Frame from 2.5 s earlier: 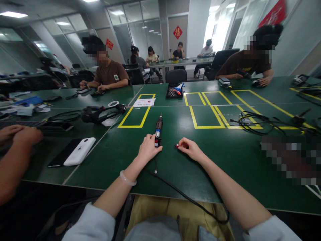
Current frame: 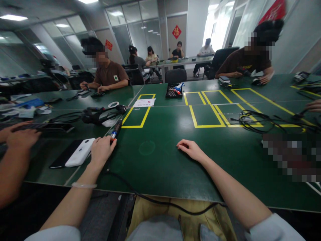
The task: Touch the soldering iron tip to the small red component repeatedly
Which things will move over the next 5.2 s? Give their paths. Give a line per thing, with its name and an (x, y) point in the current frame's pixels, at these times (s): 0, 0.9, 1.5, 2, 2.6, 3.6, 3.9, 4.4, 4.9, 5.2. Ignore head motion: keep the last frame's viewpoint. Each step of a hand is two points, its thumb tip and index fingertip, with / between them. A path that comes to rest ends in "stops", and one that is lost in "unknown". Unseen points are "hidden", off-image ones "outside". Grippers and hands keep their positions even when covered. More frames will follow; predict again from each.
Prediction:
black corded soldering tool with blue label: (115, 131) (114, 134) (114, 134) (115, 133) (125, 133) (175, 133) (175, 132) (153, 131) (117, 132) (116, 131)
left hand: (117, 141)/(113, 142) (178, 145)/(176, 146) (170, 147)/(171, 141) (117, 146)/(112, 136) (129, 146)/(125, 139) (178, 150)/(174, 136) (178, 146)/(172, 134) (153, 144)/(148, 134) (117, 142)/(111, 135) (116, 143)/(110, 137)

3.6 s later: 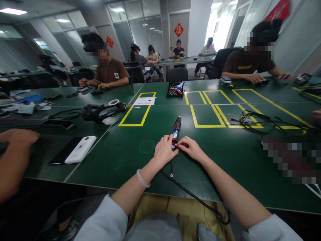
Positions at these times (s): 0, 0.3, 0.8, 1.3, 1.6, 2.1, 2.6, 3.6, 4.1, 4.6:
black corded soldering tool with blue label: (176, 132) (176, 131) (153, 130) (117, 129) (117, 129) (115, 131) (115, 131) (115, 131) (117, 128) (118, 130)
left hand: (178, 149)/(174, 135) (179, 146)/(173, 133) (154, 143)/(149, 132) (117, 140)/(112, 133) (116, 141)/(110, 135) (152, 137)/(153, 136) (177, 145)/(179, 141) (173, 142)/(175, 142) (121, 138)/(116, 130) (120, 144)/(115, 136)

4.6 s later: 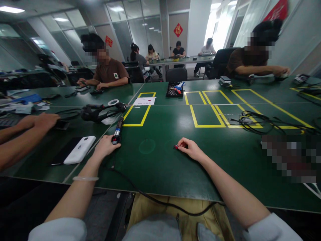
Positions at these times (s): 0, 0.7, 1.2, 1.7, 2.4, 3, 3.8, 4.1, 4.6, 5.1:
black corded soldering tool with blue label: (118, 131) (175, 131) (179, 131) (170, 132) (118, 130) stops
left hand: (120, 144)/(115, 136) (175, 147)/(173, 135) (181, 147)/(177, 133) (171, 146)/(167, 133) (118, 140)/(113, 132) (137, 134)/(137, 134) (180, 143)/(179, 144) (180, 146)/(177, 144) (149, 139)/(149, 130) (115, 143)/(112, 134)

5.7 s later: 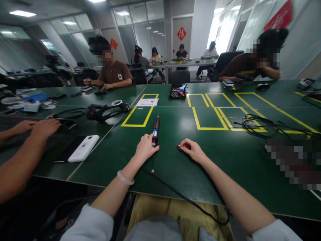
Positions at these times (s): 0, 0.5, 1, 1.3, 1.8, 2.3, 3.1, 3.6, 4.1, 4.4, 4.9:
black corded soldering tool with blue label: (156, 131) (178, 133) (179, 132) (171, 132) (123, 130) (120, 131) (113, 132) stops
left hand: (158, 146)/(154, 136) (179, 150)/(177, 138) (182, 146)/(177, 135) (171, 147)/(167, 134) (123, 141)/(117, 133) unknown

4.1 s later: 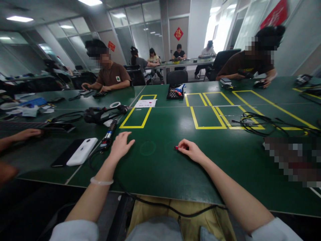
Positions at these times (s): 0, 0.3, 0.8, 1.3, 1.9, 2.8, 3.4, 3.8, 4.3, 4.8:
black corded soldering tool with blue label: (109, 135) (109, 133) (109, 134) (132, 133) (174, 134) (175, 133) (134, 133) (117, 133) stops
left hand: (134, 140)/(132, 133) (113, 145)/(107, 138) (110, 146)/(107, 138) (136, 145)/(132, 137) (174, 150)/(174, 137) (177, 148)/(173, 135) (134, 144)/(130, 134) (118, 141)/(113, 134) (122, 137)/(119, 137) (182, 143)/(183, 136)
right hand: (179, 150)/(179, 149) (178, 150)/(179, 149) (179, 150)/(179, 149) (178, 150)/(179, 149) (181, 148)/(181, 147) (180, 147)/(179, 146) (180, 148)/(178, 147) (180, 148)/(178, 148) (179, 148)/(178, 148) (181, 143)/(179, 146)

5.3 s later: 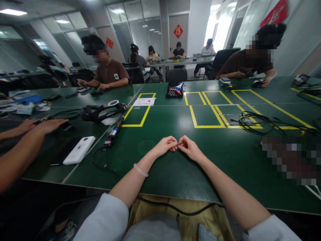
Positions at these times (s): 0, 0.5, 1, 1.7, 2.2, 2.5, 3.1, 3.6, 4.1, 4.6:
black corded soldering tool with blue label: (115, 131) (115, 131) (115, 131) (115, 130) (119, 130) (144, 131) (176, 134) (176, 132) (158, 132) (117, 131)
left hand: (179, 143)/(176, 144) (179, 146)/(175, 144) (179, 147)/(175, 144) (115, 141)/(109, 134) (122, 143)/(116, 136) (147, 144)/(142, 137) (176, 151)/(174, 136) (180, 146)/(174, 134) (158, 145)/(154, 133) (118, 140)/(113, 132)

